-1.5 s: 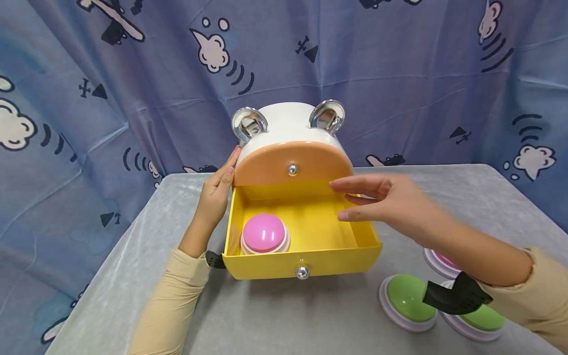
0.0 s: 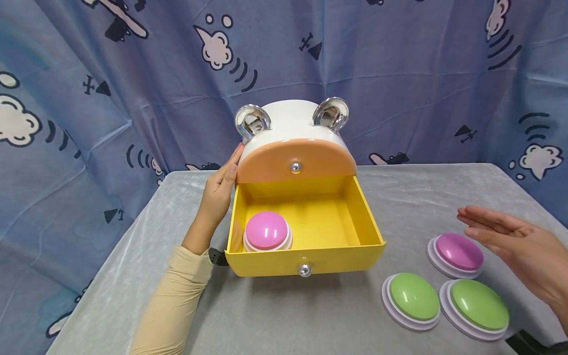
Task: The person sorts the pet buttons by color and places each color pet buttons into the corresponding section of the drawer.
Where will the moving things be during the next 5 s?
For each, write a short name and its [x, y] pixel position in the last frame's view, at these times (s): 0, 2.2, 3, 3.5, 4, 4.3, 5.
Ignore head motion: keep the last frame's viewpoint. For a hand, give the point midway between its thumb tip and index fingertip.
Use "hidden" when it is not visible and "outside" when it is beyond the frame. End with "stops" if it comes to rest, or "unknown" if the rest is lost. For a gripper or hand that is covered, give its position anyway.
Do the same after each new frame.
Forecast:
pink pet button: [456, 254] [456, 254] [457, 255] [457, 252] [451, 237] [438, 227] [418, 209]
right hand: [468, 213] [474, 239] [466, 244] [468, 243] [460, 228] [451, 219] [430, 202]

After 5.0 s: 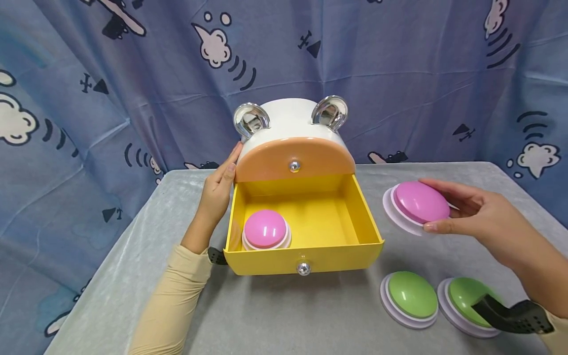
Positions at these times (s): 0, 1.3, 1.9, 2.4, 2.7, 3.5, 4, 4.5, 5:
pink pet button: [417, 207] [365, 202] [341, 203] [327, 210] [321, 217] [314, 226] stops
right hand: [428, 201] [380, 194] [352, 195] [336, 206] [328, 215] [321, 225] [320, 225] [323, 225] [325, 222]

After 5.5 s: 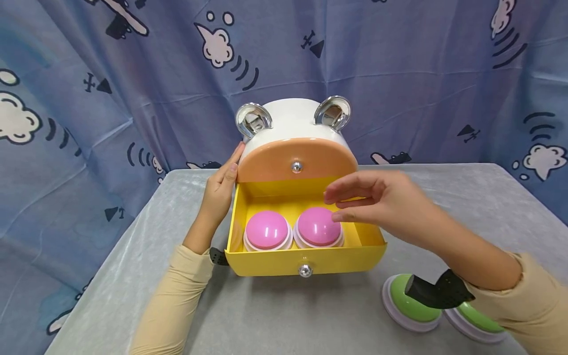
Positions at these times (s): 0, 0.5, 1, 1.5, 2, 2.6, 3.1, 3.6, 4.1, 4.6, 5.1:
yellow drawer: [304, 237] [304, 237] [304, 237] [304, 237] [304, 236] [304, 234] [302, 216] [300, 208] [299, 201] [298, 198] [298, 195]
right hand: [337, 208] [339, 249] [324, 299] [314, 295] [309, 277] [308, 269] [305, 244] [303, 228] [303, 215] [301, 208] [302, 204]

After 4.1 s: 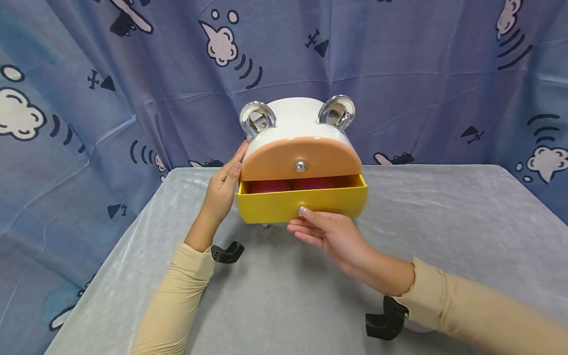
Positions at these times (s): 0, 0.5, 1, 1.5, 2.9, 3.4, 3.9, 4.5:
gray-green drawer: hidden [290, 219] [290, 219] [290, 219] [290, 219] [298, 216] [298, 217] [301, 224]
right hand: [306, 214] [304, 208] [305, 203] [305, 200] [307, 228] [305, 224] [305, 223] [307, 240]

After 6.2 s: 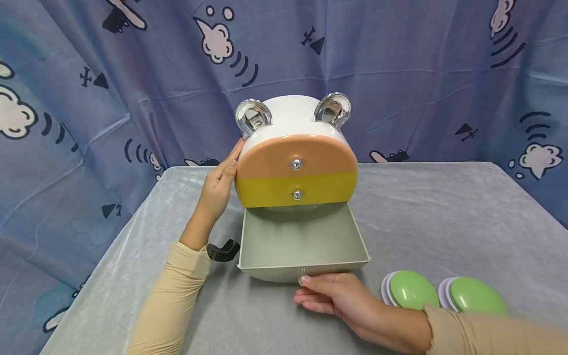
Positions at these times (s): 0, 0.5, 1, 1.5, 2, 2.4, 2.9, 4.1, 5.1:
green pet button: [410, 292] [410, 292] [410, 292] [410, 292] [410, 292] [410, 292] [410, 292] [411, 297] [379, 244]
right hand: [308, 283] [309, 291] [310, 295] [313, 300] [331, 310] [385, 284] [419, 269] [416, 291] [390, 238]

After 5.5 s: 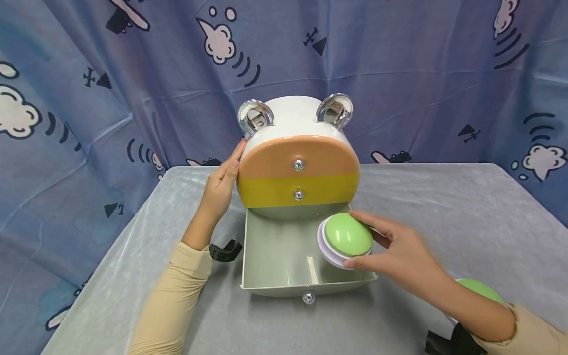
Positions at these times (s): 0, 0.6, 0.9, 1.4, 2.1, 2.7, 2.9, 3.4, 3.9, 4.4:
green pet button: [345, 240] [308, 236] [295, 238] [289, 236] stops
right hand: [355, 234] [317, 231] [305, 233] [299, 230] [300, 229] [305, 229] [305, 229] [310, 226] [335, 223] [413, 235]

